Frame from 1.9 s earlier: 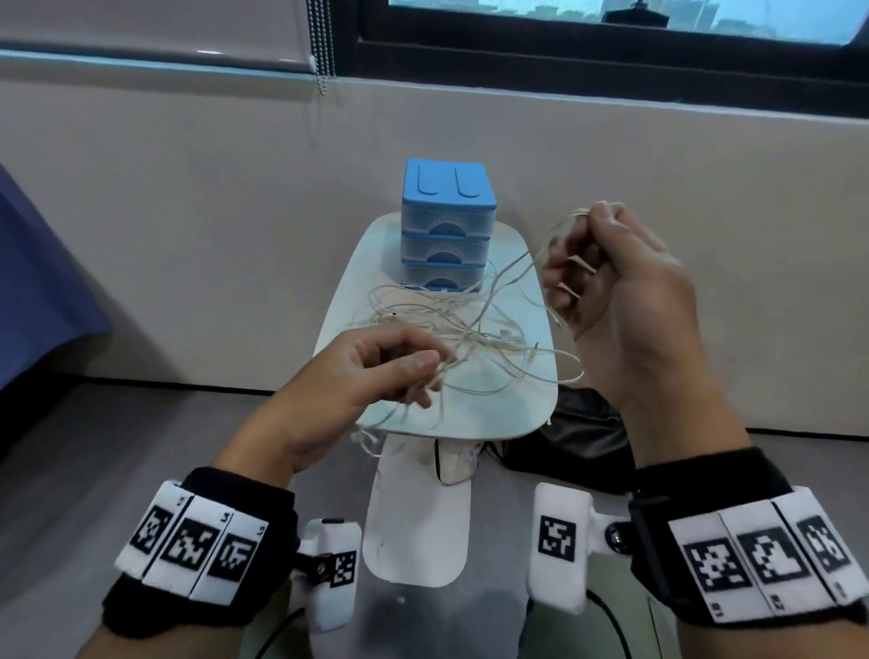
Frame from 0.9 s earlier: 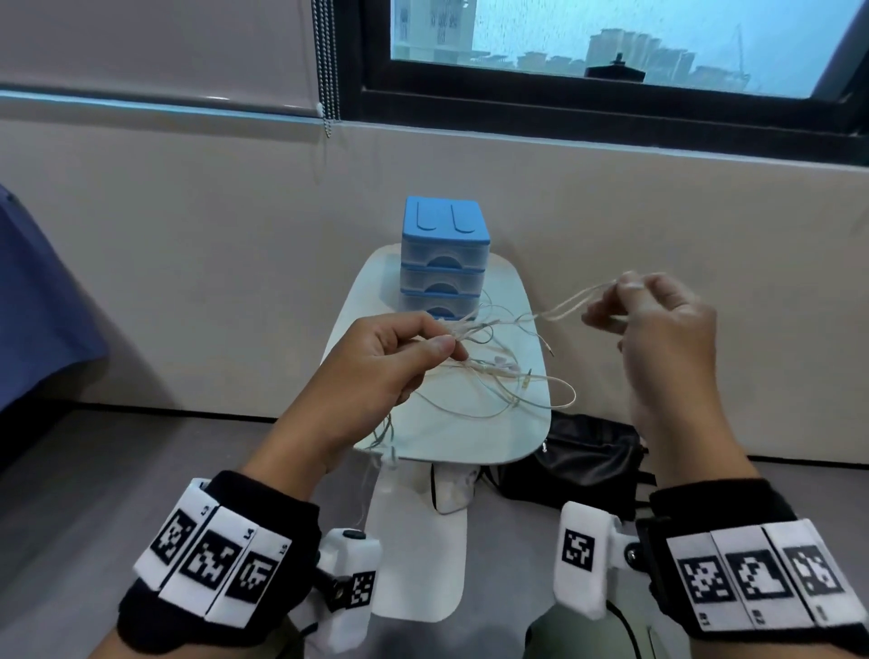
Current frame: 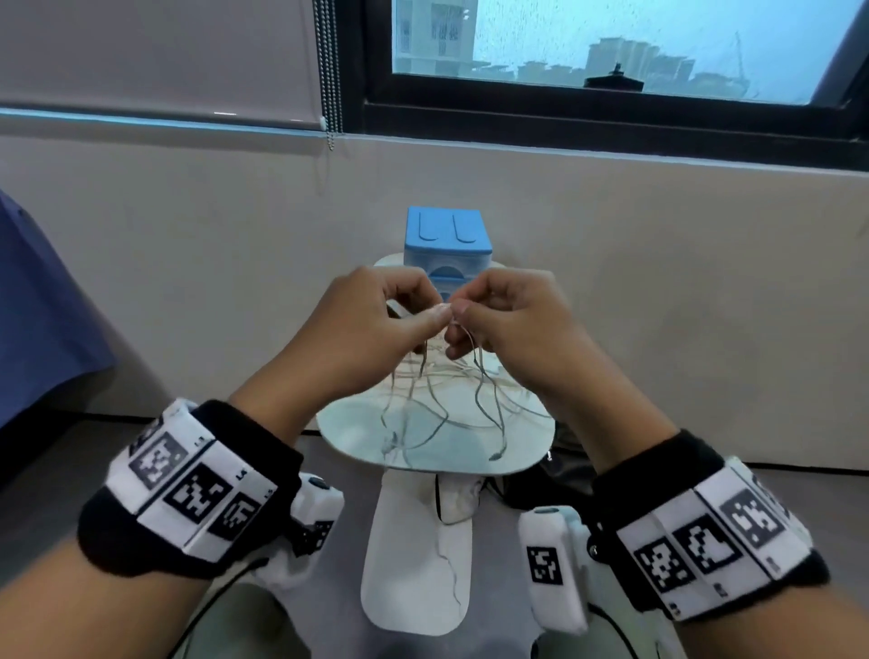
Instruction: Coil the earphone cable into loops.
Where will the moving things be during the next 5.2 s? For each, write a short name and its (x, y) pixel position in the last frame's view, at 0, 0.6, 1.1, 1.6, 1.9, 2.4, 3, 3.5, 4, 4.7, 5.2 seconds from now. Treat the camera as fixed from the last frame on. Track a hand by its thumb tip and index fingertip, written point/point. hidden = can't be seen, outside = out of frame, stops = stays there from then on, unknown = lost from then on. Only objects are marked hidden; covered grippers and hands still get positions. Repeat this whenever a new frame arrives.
white wired earphones: (448, 340) (455, 319) (454, 313) (470, 332) (460, 258) (382, 254) (522, 247) (511, 292) (575, 271) (537, 319) (545, 352)
left hand: (452, 311)/(440, 324) (460, 294)/(457, 290) (461, 305)/(461, 289) (456, 278)/(443, 290) (408, 113)/(424, 143) (344, 2)/(362, 43) (408, 275)/(381, 277) (334, 380)/(307, 404) (264, 318)/(253, 367) (288, 323)/(263, 372) (289, 333)/(248, 365)
right hand: (461, 308)/(457, 319) (470, 295)/(469, 302) (470, 293)/(472, 292) (495, 310)/(490, 311) (501, 366)/(501, 367) (548, 419)/(540, 424) (565, 243)/(569, 257) (691, 214)/(699, 253) (683, 255)/(692, 277) (698, 325)/(673, 313) (703, 371)/(694, 376)

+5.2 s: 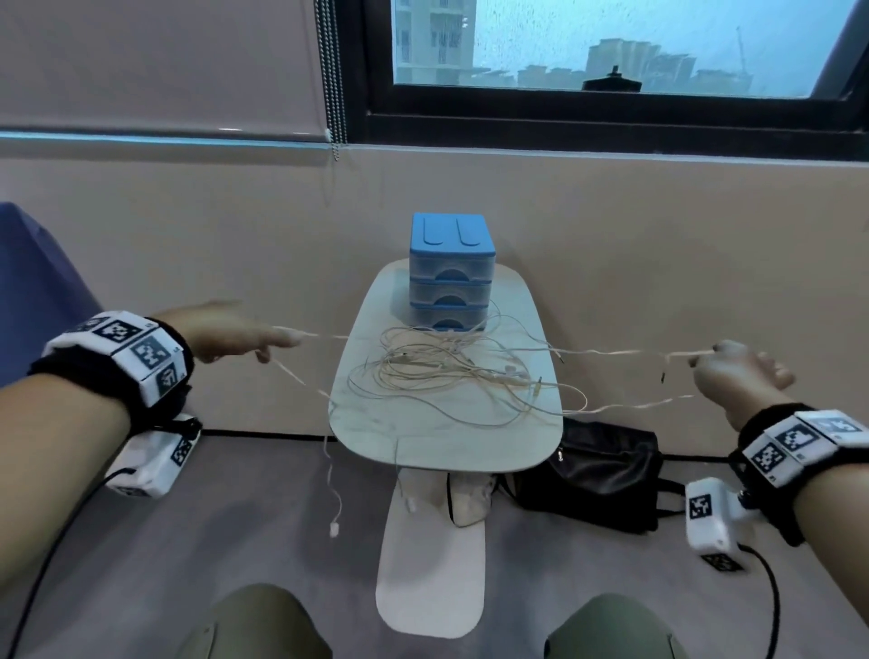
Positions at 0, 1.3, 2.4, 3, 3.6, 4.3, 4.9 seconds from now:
white wired earphones: (550, 351) (435, 362) (490, 320) (553, 343) (453, 441) (429, 444) (468, 413)
left hand: (300, 338)/(261, 370) (406, 194)/(406, 227) (255, 155)/(263, 187) (353, 240)/(353, 267) (431, 470)/(431, 445) (405, 415)/(398, 427) (395, 416)/(404, 414)
right hand: (709, 366)/(701, 371) (409, 474)/(408, 470) (665, 307)/(671, 331) (655, 344)/(643, 355) (473, 416)/(472, 435) (471, 410)/(473, 420) (568, 365)/(567, 373)

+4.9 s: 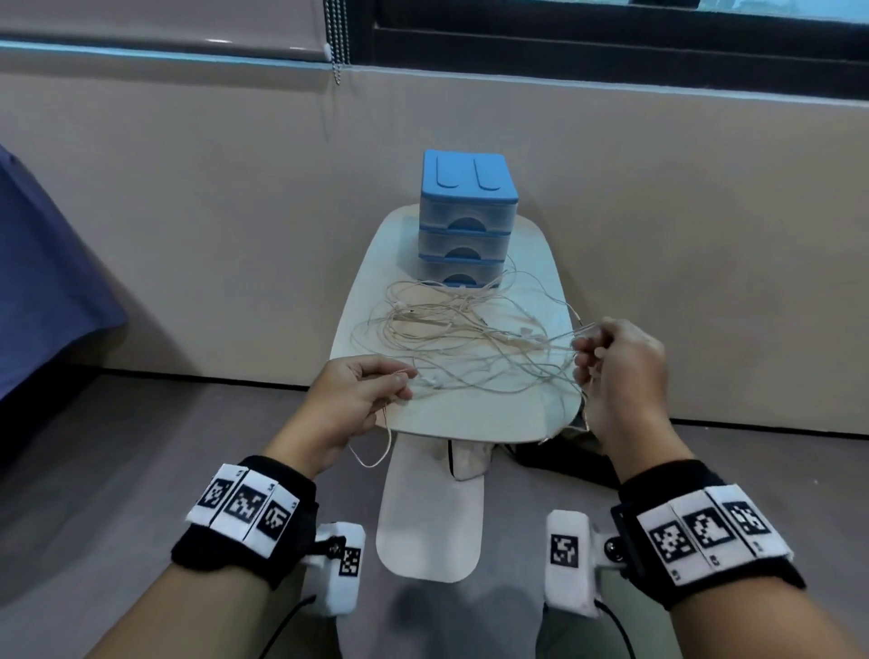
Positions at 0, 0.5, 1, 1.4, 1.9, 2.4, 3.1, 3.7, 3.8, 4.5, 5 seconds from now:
white wired earphones: (482, 379) (477, 406) (460, 443) (552, 428) (471, 476) (501, 439) (496, 388) (489, 397) (494, 383) (495, 343) (469, 351)
left hand: (401, 379)/(411, 377) (427, 411)/(424, 411) (318, 336)/(310, 351) (386, 429)/(371, 446) (445, 449)/(448, 468) (453, 470)/(457, 428) (495, 308)/(513, 305) (512, 319)/(516, 358) (505, 330)/(508, 372) (472, 357)/(447, 383) (493, 303)/(494, 336)
right hand: (596, 331)/(595, 340) (562, 349)/(564, 363) (562, 377)/(572, 388) (586, 353)/(574, 411) (543, 421)/(544, 426) (575, 301)/(574, 320) (516, 278)/(510, 291) (510, 281)/(479, 303) (534, 252)/(517, 276) (710, 408)/(717, 379) (662, 417)/(675, 409)

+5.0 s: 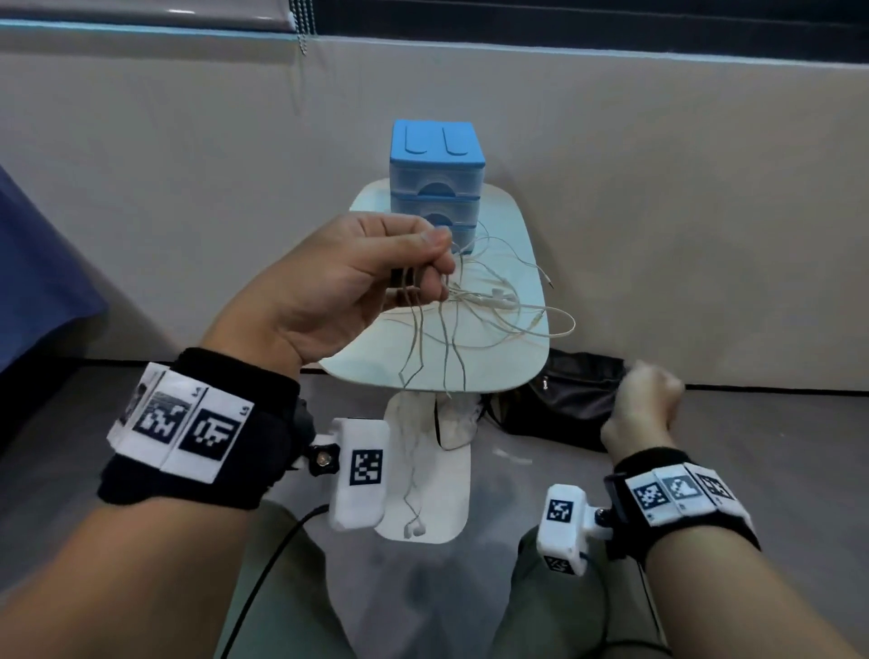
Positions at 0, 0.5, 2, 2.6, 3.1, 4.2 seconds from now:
white wired earphones: (437, 306) (424, 317) (459, 290) (434, 278) (425, 306) (419, 233)
left hand: (444, 243)/(446, 272) (442, 276)/(442, 302) (434, 274)/(430, 313) (356, 271)/(354, 305) (344, 312)/(368, 313) (405, 218)/(461, 236)
right hand: (624, 366)/(637, 359) (442, 279)/(437, 317) (486, 280)/(508, 320) (517, 263)/(513, 294) (502, 289)/(505, 319) (443, 181)/(465, 223)

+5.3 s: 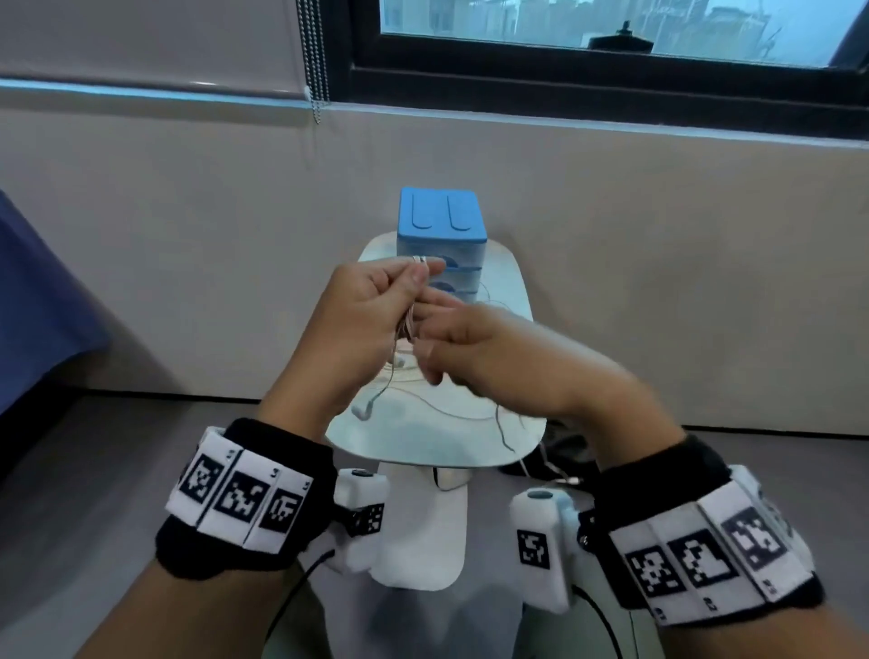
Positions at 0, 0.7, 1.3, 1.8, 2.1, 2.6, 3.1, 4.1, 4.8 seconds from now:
white wired earphones: (407, 319) (396, 307) (357, 287) (399, 358) (401, 365) (429, 357) (447, 330) (461, 325) (459, 337)
left hand: (417, 266)/(443, 274) (397, 271)/(426, 270) (339, 232)/(374, 212) (409, 258)/(428, 365) (436, 297)/(445, 362) (433, 337)/(436, 338) (442, 298)/(442, 300) (465, 293)/(466, 301) (458, 317)/(466, 311)
right hand: (422, 351)/(442, 382) (408, 340)/(427, 373) (440, 314)/(441, 347) (422, 340)/(413, 348) (431, 338)/(441, 355) (457, 334)/(458, 338) (465, 294)/(457, 298) (478, 309)/(462, 284) (468, 307)/(460, 303)

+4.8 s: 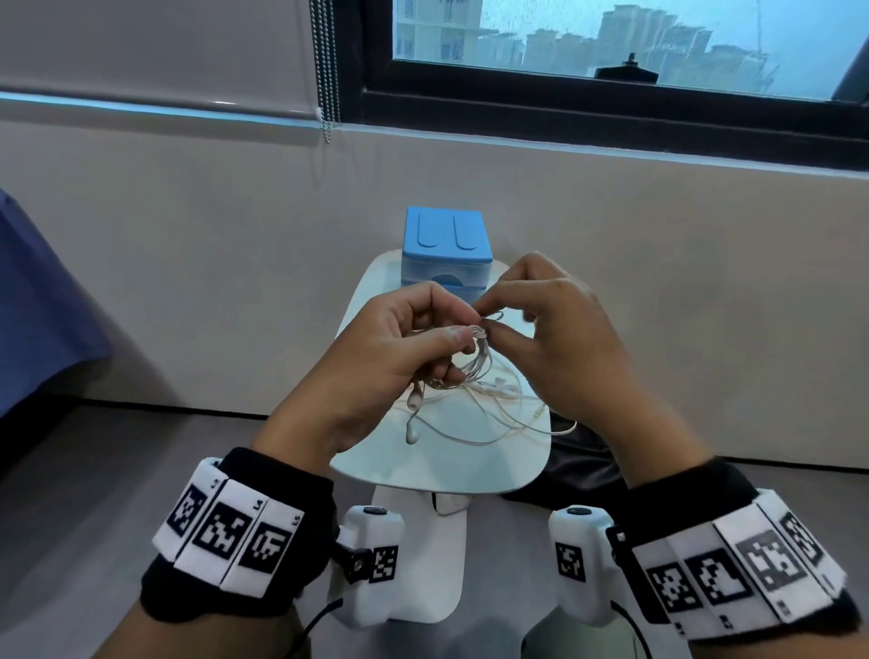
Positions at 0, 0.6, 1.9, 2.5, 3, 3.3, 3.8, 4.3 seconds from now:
white wired earphones: (463, 357) (432, 389) (441, 373) (446, 369) (434, 361) (427, 366) (433, 370) (423, 401)
left hand: (462, 336)/(471, 330) (445, 358)/(447, 356) (436, 351)/(436, 338) (462, 382)/(455, 348) (424, 361)/(431, 332) (412, 344)/(419, 326) (435, 357)/(444, 341) (426, 376)/(438, 369)
right hand: (473, 326)/(465, 322) (446, 370)/(446, 370) (460, 346)/(471, 368) (450, 379)/(455, 373) (460, 359)/(462, 361) (455, 364)/(453, 383) (455, 354)/(455, 361) (445, 394)/(437, 376)

